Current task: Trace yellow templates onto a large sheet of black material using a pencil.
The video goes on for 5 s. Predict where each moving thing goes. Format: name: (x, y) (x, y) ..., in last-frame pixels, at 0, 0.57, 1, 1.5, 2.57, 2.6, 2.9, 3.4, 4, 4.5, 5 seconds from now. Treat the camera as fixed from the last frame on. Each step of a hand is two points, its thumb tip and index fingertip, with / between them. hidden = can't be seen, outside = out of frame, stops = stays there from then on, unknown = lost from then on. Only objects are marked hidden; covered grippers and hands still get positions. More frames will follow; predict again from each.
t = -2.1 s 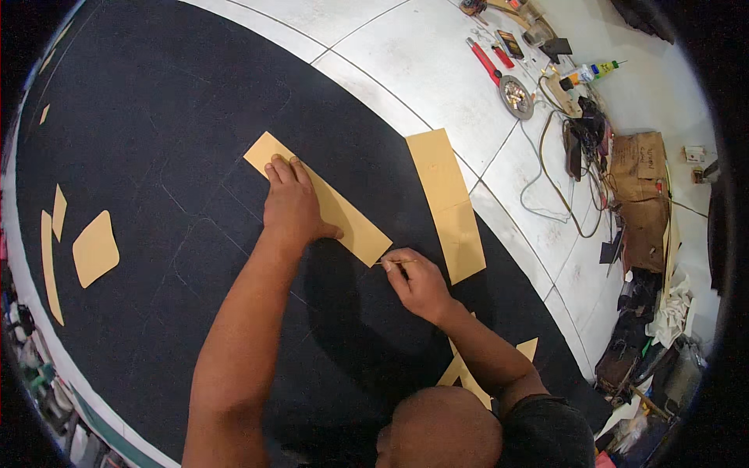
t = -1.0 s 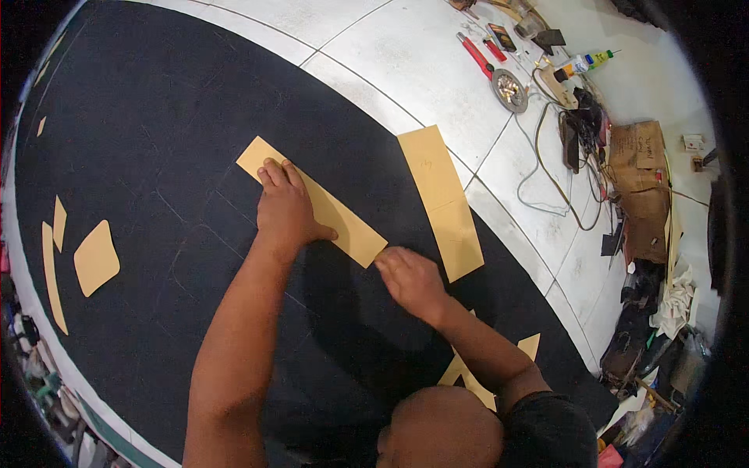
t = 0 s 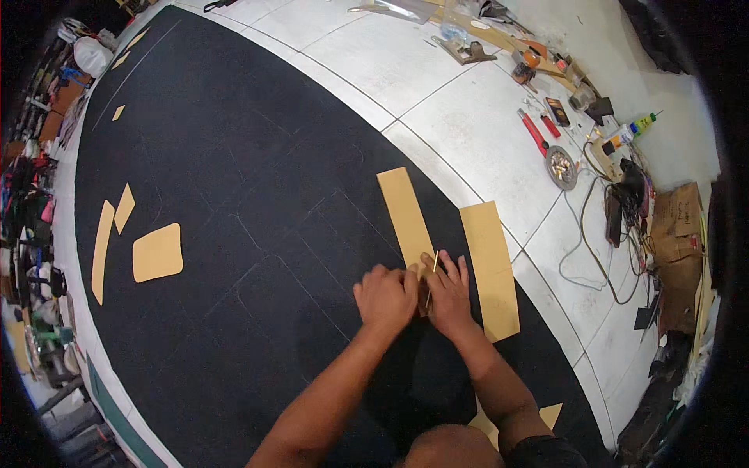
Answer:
yellow rectangular template: (412, 232) (397, 231) (395, 232) (399, 234) stops
wide yellow rectangular template: (493, 270) (494, 265) (494, 268) (514, 278) (511, 270) stops
thin yellow pencil: (432, 278) (433, 267) (435, 269) (469, 279) (472, 286) (472, 286) (472, 286) (475, 284) (373, 181) (360, 180) (375, 168)
left hand: (414, 274)/(399, 275) (386, 237)/(358, 202) (385, 238)/(357, 204) (387, 241)/(354, 200) (393, 247)/(361, 201) (394, 247)/(363, 201) (396, 247)/(364, 199) (403, 252)/(366, 200) (401, 254)/(363, 199) (401, 255)/(367, 193) (403, 254)/(375, 196)
right hand: (421, 290)/(425, 277) (420, 281)/(428, 274) (421, 283)/(428, 275) (452, 288)/(455, 272) (454, 290)/(457, 277) (456, 290)/(458, 277) (455, 290)/(458, 276) (458, 290)/(460, 277) (378, 176)/(376, 175) (353, 178)/(353, 177) (368, 167)/(370, 165)

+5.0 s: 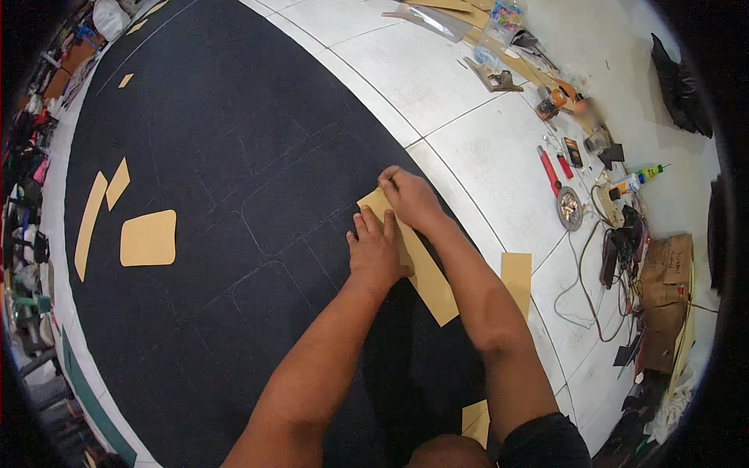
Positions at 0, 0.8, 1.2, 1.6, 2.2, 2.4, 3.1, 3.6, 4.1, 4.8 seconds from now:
thin yellow pencil: (391, 184) (389, 186) (391, 185) (412, 217) (442, 267) (452, 283) (467, 309) (474, 317) (455, 325) (461, 317)
right hand: (384, 182)/(385, 180) (387, 185)/(387, 182) (389, 181)/(389, 180) (396, 205)/(395, 199) (408, 233)/(406, 227) (444, 281)/(443, 275) (462, 311)/(464, 305) (468, 320)/(471, 314) (448, 327)/(451, 322) (458, 321)/(459, 314)

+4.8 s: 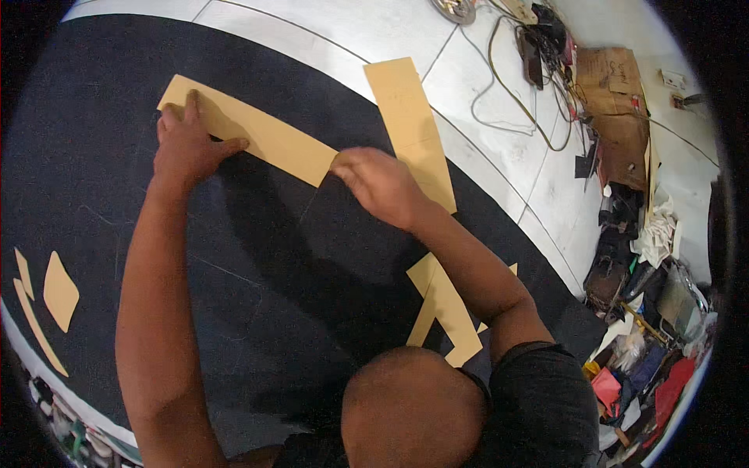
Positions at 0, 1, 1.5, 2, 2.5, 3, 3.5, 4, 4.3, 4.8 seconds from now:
narrow yellow strip template: (424, 321) (424, 321) (433, 309) (444, 252) (100, 23) (79, 54) (75, 55) (77, 32) (343, 160) (434, 345)
thin yellow pencil: (342, 166) (469, 183) (459, 261) hidden hidden hidden hidden hidden hidden hidden
left hand: (237, 145)/(188, 95) (224, 147)/(180, 102) (160, 213)/(160, 209) (167, 211)/(140, 213) (177, 211)/(149, 212) (183, 215)/(156, 215) (185, 216)/(156, 215) (181, 217)/(152, 215) (173, 216)/(143, 216) (206, 176)/(181, 147)
right hand: (340, 173)/(339, 163) (457, 183)/(460, 175) (435, 291)/(453, 274) (526, 192)/(544, 190) (168, 4)/(185, 3) (143, 53)/(158, 45) (144, 54)/(158, 48) (201, 18)/(221, 17) (471, 183)/(476, 185) (470, 269)/(480, 256)

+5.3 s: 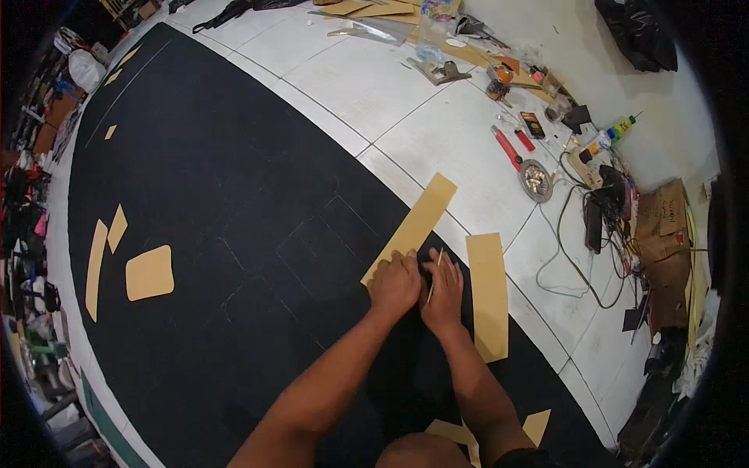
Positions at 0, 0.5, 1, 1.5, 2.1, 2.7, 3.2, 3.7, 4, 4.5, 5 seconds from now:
yellow rectangular template: (410, 233) (395, 241) (403, 239) (402, 237) stops
thin yellow pencil: (434, 276) (423, 252) (445, 264) (442, 266) (441, 265) (439, 265) (442, 266) (458, 275) (457, 276) (446, 243) (433, 206)
left hand: (410, 256)/(398, 258) (380, 248)/(360, 216) (392, 247)/(358, 210) stops
right hand: (420, 280)/(426, 268) (419, 260)/(417, 253) (434, 263)/(436, 258) (432, 265)/(431, 257) (431, 264)/(428, 254) (430, 265)/(427, 253) (431, 266)/(431, 253) (440, 275)/(446, 262) (439, 276)/(444, 263) unknown

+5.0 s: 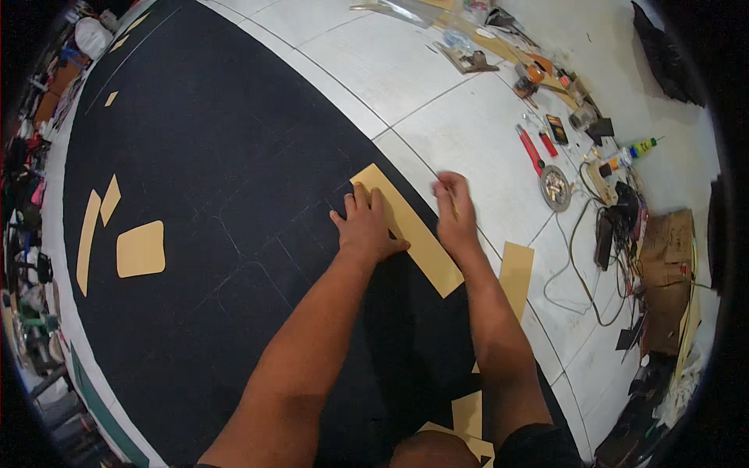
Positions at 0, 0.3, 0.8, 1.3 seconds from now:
thin yellow pencil: (452, 202) (370, 165) (375, 160) (387, 154)
right hand: (441, 186)/(437, 176) (361, 163)/(360, 161) (366, 163)/(370, 162) (379, 155)/(384, 153)

